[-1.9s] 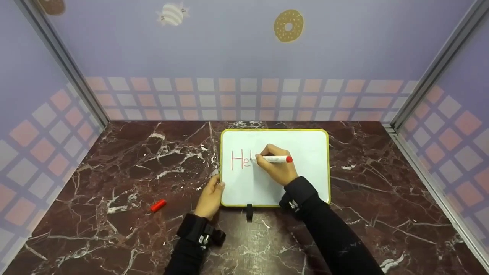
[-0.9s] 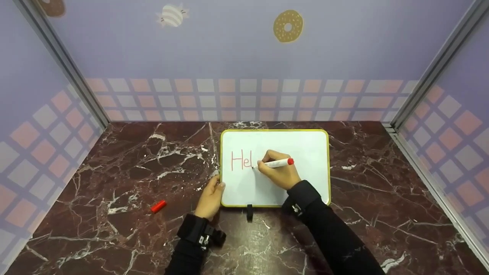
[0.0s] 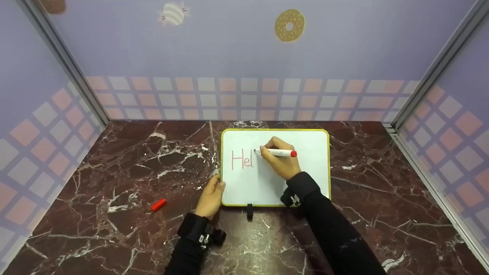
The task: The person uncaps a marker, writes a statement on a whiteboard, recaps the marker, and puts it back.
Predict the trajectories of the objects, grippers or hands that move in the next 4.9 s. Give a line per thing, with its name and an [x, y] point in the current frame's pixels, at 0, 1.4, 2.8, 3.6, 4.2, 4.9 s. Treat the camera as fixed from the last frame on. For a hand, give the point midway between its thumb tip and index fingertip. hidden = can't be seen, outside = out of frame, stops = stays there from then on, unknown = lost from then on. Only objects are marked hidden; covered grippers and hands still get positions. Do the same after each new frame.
white marker with red end: [277, 153] [278, 163] [280, 161] [284, 162] [284, 159] [281, 157]
right hand: [261, 148] [263, 161] [265, 157] [268, 158] [268, 155] [265, 154]

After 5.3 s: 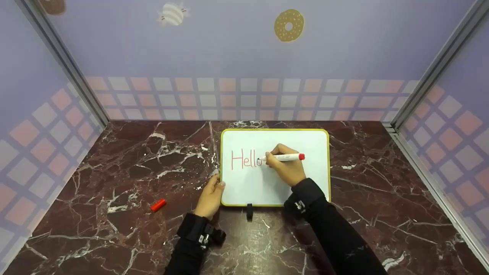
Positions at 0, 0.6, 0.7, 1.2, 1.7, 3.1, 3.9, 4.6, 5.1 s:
white marker with red end: [283, 158] [295, 160] [295, 159] [291, 158] [290, 159] [293, 162] [294, 159] [297, 163] [297, 165]
right hand: [266, 154] [278, 154] [278, 153] [275, 152] [275, 153] [277, 158] [278, 154] [280, 160] [281, 161]

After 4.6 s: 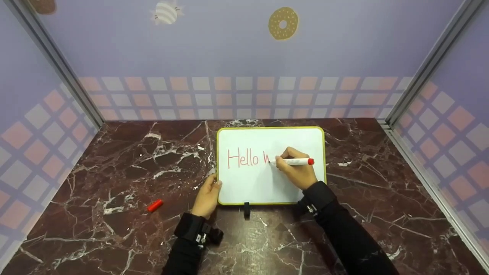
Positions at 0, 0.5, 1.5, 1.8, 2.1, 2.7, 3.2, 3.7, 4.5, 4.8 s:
white marker with red end: [293, 161] [293, 162] [294, 151] [297, 154] [298, 158] [296, 159] [299, 159] stops
right hand: [276, 158] [277, 159] [278, 147] [281, 150] [281, 153] [281, 156] [284, 155] stops

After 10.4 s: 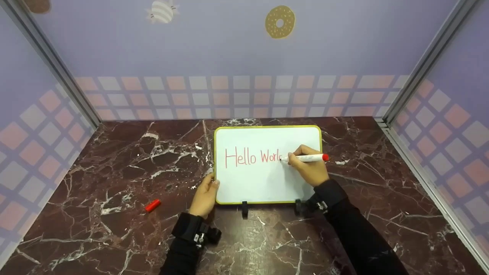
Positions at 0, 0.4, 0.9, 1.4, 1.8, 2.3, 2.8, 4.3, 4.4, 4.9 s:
white marker with red end: [305, 158] [307, 157] [308, 151] [307, 152] [307, 155] [309, 156] [309, 157] [316, 158] [316, 159] [316, 162]
right hand: [288, 155] [290, 153] [290, 146] [290, 148] [291, 152] [291, 154] [293, 154] [298, 153] [298, 154] [299, 157]

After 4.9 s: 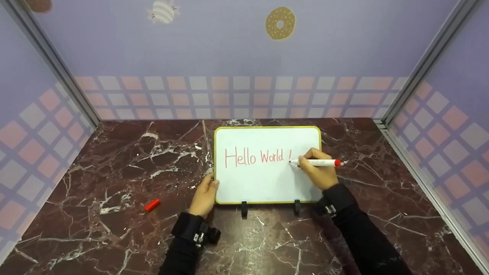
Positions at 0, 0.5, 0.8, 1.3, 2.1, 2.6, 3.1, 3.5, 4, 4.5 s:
white marker with red end: [316, 163] [315, 162] [315, 162] [315, 162] [321, 159] [319, 170] [309, 182] [312, 186] [313, 187] [316, 185]
left hand: [216, 173] [215, 173] [216, 172] [216, 173] [215, 173] [215, 173] [215, 173] [216, 172] [199, 172] [150, 189]
right hand: [299, 157] [298, 157] [298, 157] [298, 157] [304, 153] [298, 163] [291, 176] [293, 180] [294, 180] [297, 178]

